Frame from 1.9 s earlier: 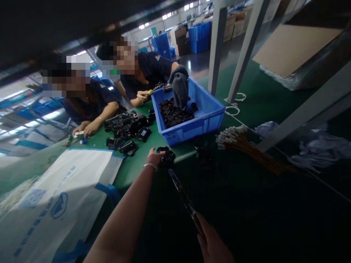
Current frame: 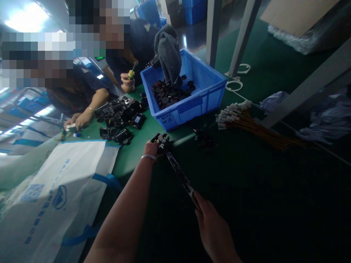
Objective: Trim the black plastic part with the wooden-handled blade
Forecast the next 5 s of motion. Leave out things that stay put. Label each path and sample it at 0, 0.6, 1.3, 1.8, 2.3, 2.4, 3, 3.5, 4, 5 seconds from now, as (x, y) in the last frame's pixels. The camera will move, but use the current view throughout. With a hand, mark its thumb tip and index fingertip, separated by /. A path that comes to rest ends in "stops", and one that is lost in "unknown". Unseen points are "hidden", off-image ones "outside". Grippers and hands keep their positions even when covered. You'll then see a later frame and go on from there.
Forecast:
black plastic part: (162, 142) (161, 145) (165, 154) (166, 155) (166, 154) (167, 154) (167, 154) (167, 155) (169, 156) (175, 163)
long wooden-handled blade: (194, 197) (205, 195) (219, 197) (223, 196) (225, 191) (225, 191) (226, 191) (225, 193) (211, 214) (204, 206)
left hand: (160, 141)/(157, 138) (157, 143)/(155, 140) (164, 154)/(159, 149) (166, 153)/(160, 149) (166, 153)/(159, 149) (166, 154)/(159, 150) (167, 154)/(160, 149) (167, 154)/(160, 149) (168, 155)/(166, 149) (181, 163)/(173, 157)
right hand: (199, 210)/(194, 192) (216, 208)/(207, 190) (214, 192)/(209, 186) (216, 191)/(211, 191) (210, 183)/(213, 188) (209, 183)/(212, 187) (209, 185)/(211, 189) (208, 186)/(212, 190) (196, 198)/(196, 199) (186, 181)/(189, 189)

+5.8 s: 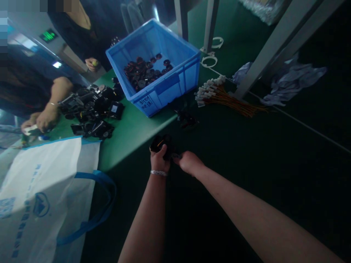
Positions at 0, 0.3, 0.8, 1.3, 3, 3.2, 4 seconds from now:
black plastic part: (162, 145) (163, 145) (161, 147) (157, 151) (147, 151) (148, 154) (143, 167)
long wooden-handled blade: (193, 171) (194, 170) (222, 171) (219, 154) (216, 175) (217, 160) (213, 150)
left hand: (166, 144)/(158, 141) (166, 144)/(158, 141) (163, 143)/(152, 144) (155, 143)/(154, 143) (148, 148)/(135, 151) (147, 147)/(137, 150) (127, 159)/(136, 165)
right hand: (174, 159)/(178, 163) (176, 158)/(179, 161) (181, 155)/(180, 159) (176, 155)/(176, 156) (167, 162)/(166, 163) (168, 159)/(167, 161) (161, 160)/(161, 162)

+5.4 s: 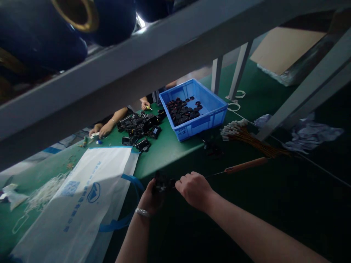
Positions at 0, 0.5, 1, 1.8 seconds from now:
black plastic part: hidden (155, 164) (151, 163) (151, 151)
long wooden-handled blade: (220, 173) (202, 165) (172, 143) (167, 146)
right hand: (181, 184)/(182, 187) (191, 133)/(192, 141) (198, 141)/(195, 142) (168, 160)/(171, 161)

